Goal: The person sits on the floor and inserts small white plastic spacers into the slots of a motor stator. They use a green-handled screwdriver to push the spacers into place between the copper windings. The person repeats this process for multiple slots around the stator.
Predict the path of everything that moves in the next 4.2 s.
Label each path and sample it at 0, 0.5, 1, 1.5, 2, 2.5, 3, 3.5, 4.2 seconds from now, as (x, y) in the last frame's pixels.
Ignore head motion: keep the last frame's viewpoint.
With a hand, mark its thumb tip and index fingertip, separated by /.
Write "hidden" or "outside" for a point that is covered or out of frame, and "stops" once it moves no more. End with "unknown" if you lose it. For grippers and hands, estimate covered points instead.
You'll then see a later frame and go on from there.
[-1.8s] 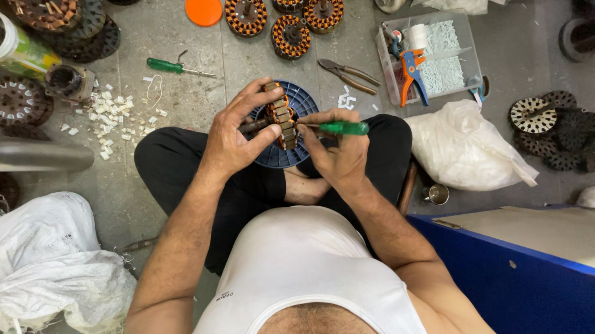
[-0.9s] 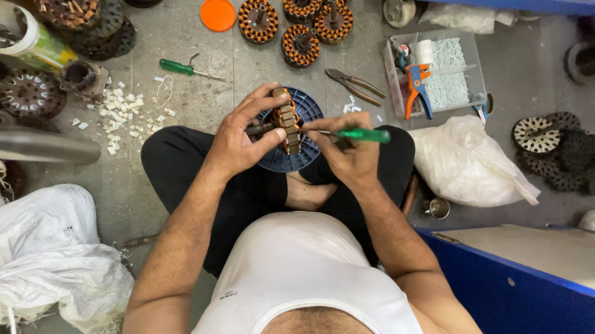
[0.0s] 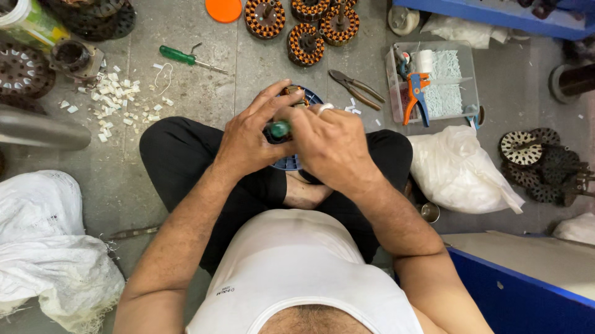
copper-wound motor stator with shaft: (293, 96) (300, 116) (303, 118) (298, 120) (297, 119) (299, 113) stops
green-handled screwdriver: hidden hidden (465, 104) (432, 93) (442, 100) (346, 99) (353, 101) stops
left hand: (303, 150)/(299, 94) (306, 149)/(292, 120) (309, 151)/(287, 129) (306, 153)/(292, 128) (304, 153)/(294, 126) (299, 148)/(287, 114) (255, 125)/(239, 105) (253, 130)/(239, 112) (326, 193)/(333, 186)
right hand: (293, 132)/(287, 114) (326, 117)/(346, 103) (322, 120)/(337, 110) (327, 113)/(344, 91) (317, 121)/(337, 105) (338, 124)/(335, 109) (352, 104)/(354, 102) (351, 111)/(355, 103) (336, 193)/(336, 186)

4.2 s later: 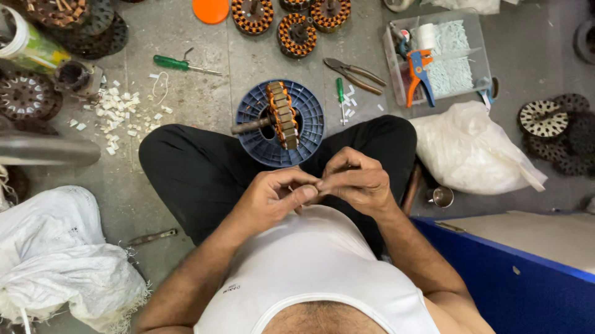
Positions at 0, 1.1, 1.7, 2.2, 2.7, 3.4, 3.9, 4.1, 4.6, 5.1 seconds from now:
copper-wound motor stator with shaft: (281, 115) (281, 115) (292, 119) (290, 117) (290, 119) (286, 121) (286, 122) (285, 121) (285, 120) (281, 118)
small white plastic spacer: (318, 185) (304, 156) (305, 125) (303, 122) (301, 122) (301, 124) (302, 126) (300, 126) hidden hidden
left hand: (313, 192)/(322, 183) (296, 163)/(293, 151) (286, 133)/(286, 95) (285, 133)/(286, 96) (285, 133)/(287, 99) (285, 136)/(287, 102) (286, 137)/(286, 100) (286, 138)/(286, 101) (281, 135)/(285, 100) (265, 123)/(277, 94)
right hand: (325, 191)/(323, 183) (315, 160)/(313, 148) (311, 134)/(312, 122) (308, 132)/(313, 122) (309, 131)/(308, 120) (302, 129)/(304, 119) (308, 126)/(309, 119) (305, 127)/(304, 118) (299, 125)/(305, 116) (332, 97)/(337, 91)

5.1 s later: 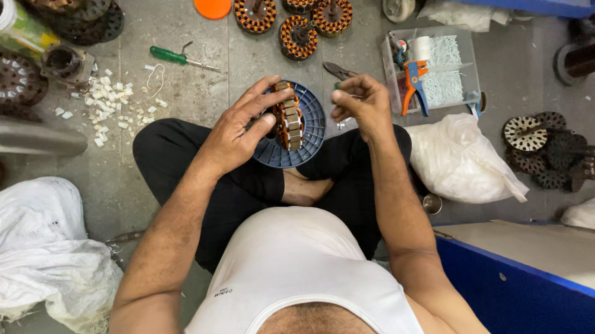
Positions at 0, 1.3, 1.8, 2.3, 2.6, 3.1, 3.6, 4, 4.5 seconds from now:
green-handled screwdriver: hidden (379, 106) (333, 152) (314, 157) (269, 158) (352, 147) (346, 158) (344, 164) (347, 141)
left hand: (273, 120)/(286, 91) (290, 148)/(289, 92) (289, 149)/(289, 95) (295, 153)/(291, 94) (285, 146)/(294, 95) (285, 145)/(292, 97) (286, 144)/(292, 97) (288, 141)/(293, 98) (288, 139)/(294, 100)
right hand: (335, 97)/(339, 92) (350, 114)/(369, 100) (305, 148)/(323, 136) (297, 145)/(304, 138) (288, 150)/(281, 139) (321, 143)/(344, 132) (315, 149)/(338, 142) (312, 148)/(336, 145) (315, 136)/(337, 128)

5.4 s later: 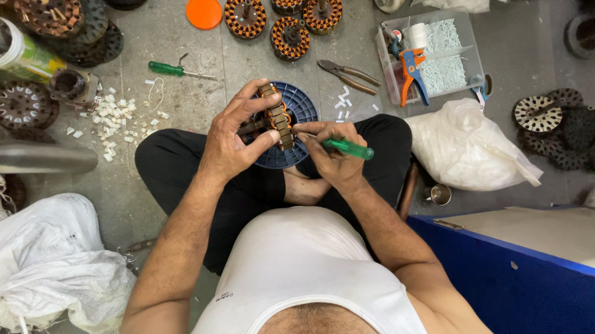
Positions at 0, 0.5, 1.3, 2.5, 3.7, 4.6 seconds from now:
green-handled screwdriver: (337, 145) (332, 144) (323, 129) (334, 116) (352, 80) (356, 75)
left hand: (276, 138)/(277, 98) (291, 156)/(279, 97) (288, 152)/(267, 95) (288, 154)/(270, 135) (286, 157)/(269, 127) (262, 150)/(244, 137)
right hand: (305, 135)/(319, 138) (300, 136)/(317, 130) (292, 128)/(298, 118) (305, 123)/(321, 107) (360, 97)/(363, 77) (354, 98)/(353, 92)

